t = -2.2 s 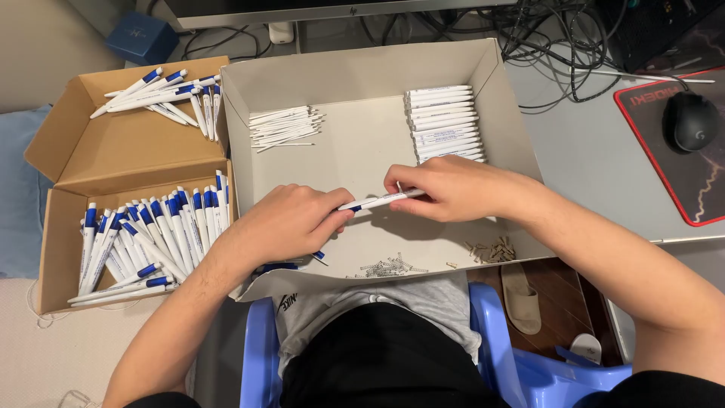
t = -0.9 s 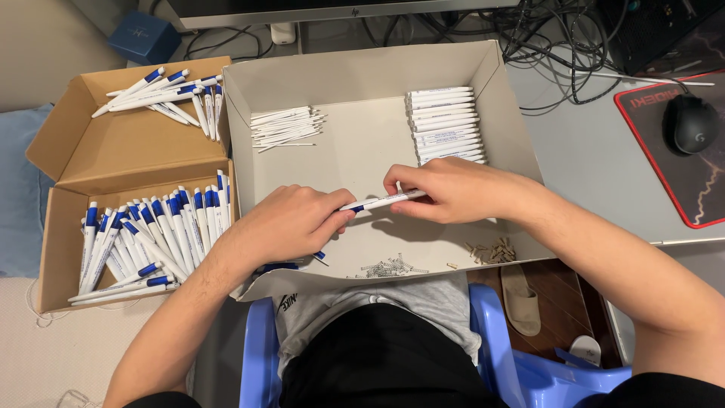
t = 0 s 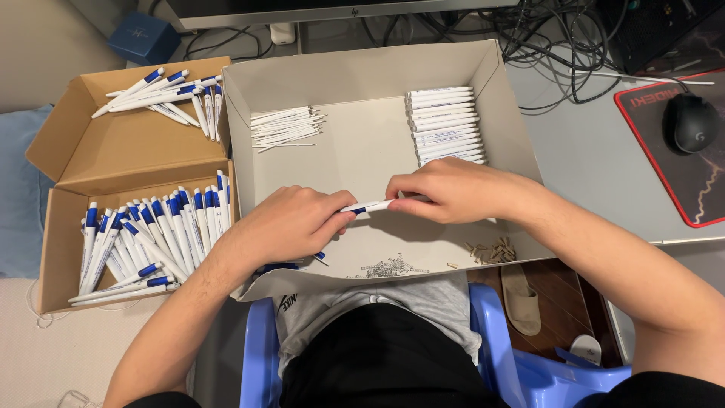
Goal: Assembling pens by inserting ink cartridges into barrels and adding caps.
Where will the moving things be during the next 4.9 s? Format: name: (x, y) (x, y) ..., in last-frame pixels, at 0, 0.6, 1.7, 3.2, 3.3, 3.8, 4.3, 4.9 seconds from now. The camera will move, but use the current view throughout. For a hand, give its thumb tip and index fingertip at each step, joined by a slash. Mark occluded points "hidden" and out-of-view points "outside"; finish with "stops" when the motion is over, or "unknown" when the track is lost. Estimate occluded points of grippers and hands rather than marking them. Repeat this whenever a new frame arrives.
white pen barrel: (385, 204) (387, 201) (404, 172) (395, 198) (396, 206) (392, 208) hidden hidden
blue pen cap with white clip: (353, 210) (355, 209) (332, 187) (335, 197) (339, 200) (346, 202) (356, 211) (366, 217)
left hand: (349, 215)/(343, 225) (348, 215)/(346, 222) (344, 192)/(332, 198) (340, 205)/(341, 193) (341, 210)/(343, 197) (349, 211)/(355, 203) (352, 216)/(354, 204) (351, 210)/(364, 213)
right hand: (394, 204)/(404, 209) (396, 203)/(406, 208) (404, 183)/(404, 174) (412, 198)/(403, 197) (414, 202)/(404, 200) (409, 208)/(396, 200) (384, 204)/(351, 211) (384, 229)/(359, 226)

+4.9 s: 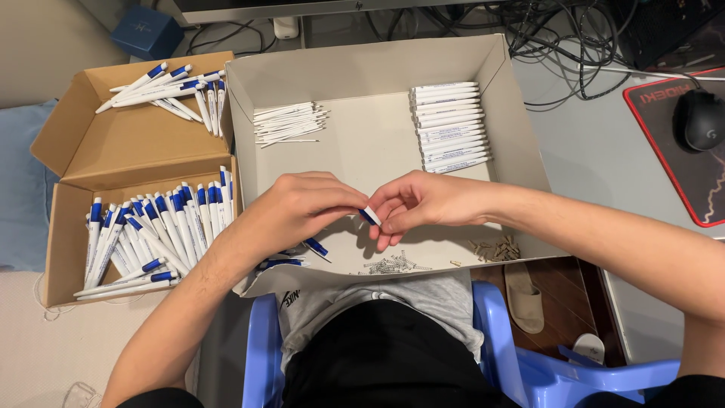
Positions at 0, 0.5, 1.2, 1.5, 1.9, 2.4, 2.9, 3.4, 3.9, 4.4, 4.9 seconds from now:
white pen barrel: hidden hidden hidden (406, 207) (406, 207) (406, 207) (393, 198) (380, 176) (408, 152) (433, 108) (440, 104)
blue pen cap with white clip: (369, 215) (371, 214) (322, 208) hidden hidden hidden hidden hidden hidden hidden hidden
thin white ink refill: hidden hidden hidden hidden hidden hidden hidden hidden (359, 181) (336, 169) (333, 171)
left hand: (354, 208)/(367, 212) (357, 213)/(373, 210) (304, 209)/(312, 202) (276, 233)/(273, 230) (264, 252)/(264, 242) (282, 216)/(282, 206) (329, 204)/(335, 187) (351, 201)/(360, 190) (334, 199)/(348, 196) (311, 190)/(315, 193) (306, 191)/(310, 194)
right hand: (388, 228)/(362, 225) (380, 227)/(364, 226) (402, 221)/(389, 220) (452, 227)/(446, 225) (486, 245)/(488, 245) (451, 218)/(456, 219) (409, 199)/(405, 192) (400, 169)/(404, 171) (429, 147)/(425, 146) (444, 109)/(439, 104) (450, 102)/(457, 106)

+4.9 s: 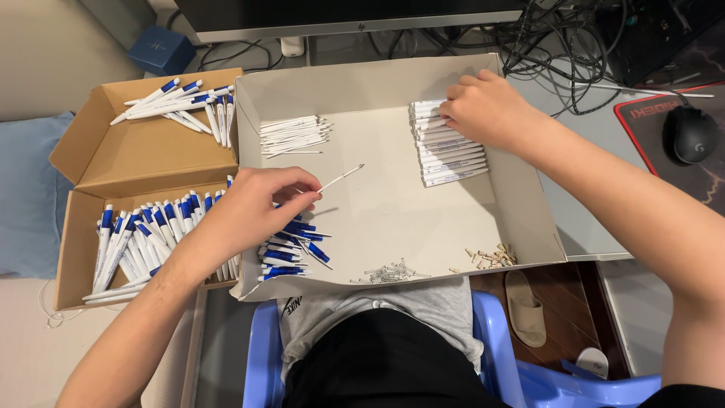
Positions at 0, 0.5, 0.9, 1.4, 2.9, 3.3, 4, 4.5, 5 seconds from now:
thin white ink refill: (339, 179) (340, 179) (353, 201) (302, 150) hidden hidden hidden hidden hidden
white pen barrel: hidden hidden hidden hidden hidden hidden (228, 148) (394, 196) (389, 200)
blue pen cap with white clip: hidden hidden hidden hidden hidden hidden (158, 130) (350, 203) (350, 207)
left hand: (313, 197)/(316, 201) (312, 198)/(318, 201) (333, 209)/(341, 204) (285, 156)/(288, 154) (200, 214)/(188, 205) (192, 210)/(182, 195) (182, 138)/(159, 117) (345, 211)/(346, 198) (348, 216)/(351, 204)
right hand: (449, 116)/(457, 119) (437, 123)/(450, 114) (377, 193)/(377, 216) (391, 210)/(391, 216) (397, 264)/(403, 266) (402, 265)/(404, 265) (379, 203)/(368, 189) (401, 203)/(389, 201) (406, 196)/(413, 207)

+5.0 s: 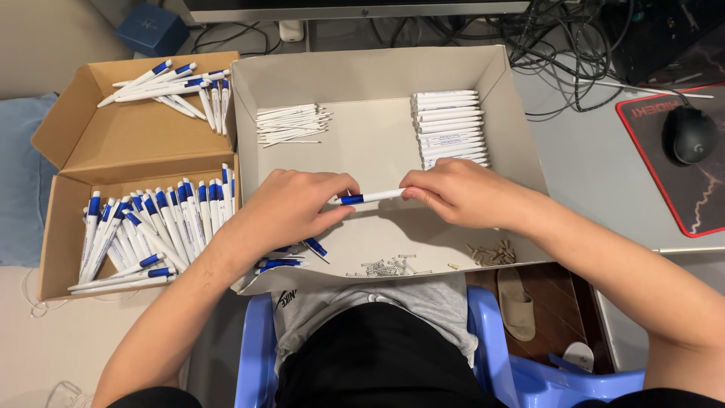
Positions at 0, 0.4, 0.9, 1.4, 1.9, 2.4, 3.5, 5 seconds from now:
white pen barrel: (390, 194) (395, 191) (389, 192) (390, 193) (390, 195) (390, 199) (391, 192) (392, 216)
blue pen cap with white clip: (350, 199) (352, 194) (351, 194) (352, 197) (354, 200) (352, 204) (352, 198) (351, 218)
left hand: (348, 209)/(351, 197) (352, 201)/(357, 194) (350, 203)/(355, 183) (357, 205)/(355, 192) (357, 207)/(359, 198) (354, 209)/(365, 204) (355, 207)/(362, 197) (353, 229)/(364, 215)
right hand: (408, 189)/(414, 201) (408, 198)/(407, 196) (408, 192)/(413, 202) (408, 195)/(414, 204) (409, 199)/(416, 207) (407, 202)/(420, 210) (409, 192)/(408, 193) (418, 211)/(425, 222)

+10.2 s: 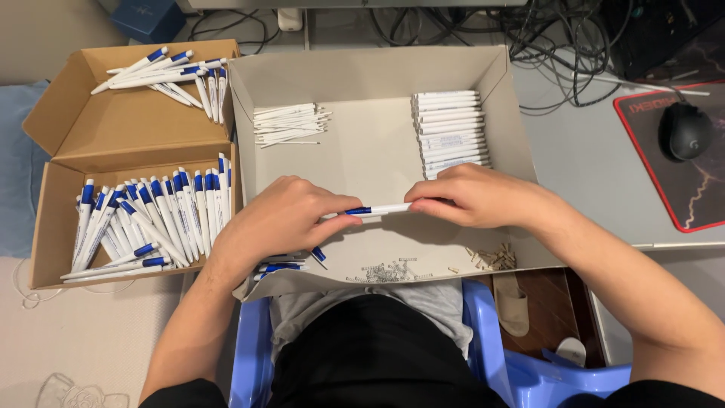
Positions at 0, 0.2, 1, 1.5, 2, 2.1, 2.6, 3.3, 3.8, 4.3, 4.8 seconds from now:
white pen barrel: (397, 207) (405, 204) (397, 207) (412, 194) (412, 184) (413, 182) (386, 190) (388, 188) (421, 168) (445, 155) (446, 127)
blue pen cap with white clip: (357, 211) (359, 210) (359, 210) (357, 204) (342, 181) (337, 180) (329, 181) (331, 180) (305, 182) (274, 191) (251, 186)
thin white ink refill: hidden hidden hidden hidden hidden hidden hidden hidden (357, 187) (353, 187) (336, 176)
left hand: (356, 221)/(367, 208) (357, 221)/(368, 207) (356, 220)/(367, 209) (355, 215)/(363, 207) (337, 194)/(344, 198) (340, 199)/(338, 196) (349, 212)/(329, 199) (350, 209)/(331, 196) (323, 198)/(318, 190) (300, 201)/(292, 197) (284, 196)/(274, 191)
right hand: (414, 206)/(414, 211) (417, 208)/(418, 202) (416, 204)/(420, 213) (420, 202)/(423, 190) (422, 188)/(419, 182) (421, 184)/(418, 177) (396, 187)/(395, 185) (398, 186)/(397, 184) (429, 169)/(420, 164) (450, 162)/(446, 152) (457, 133)/(453, 127)

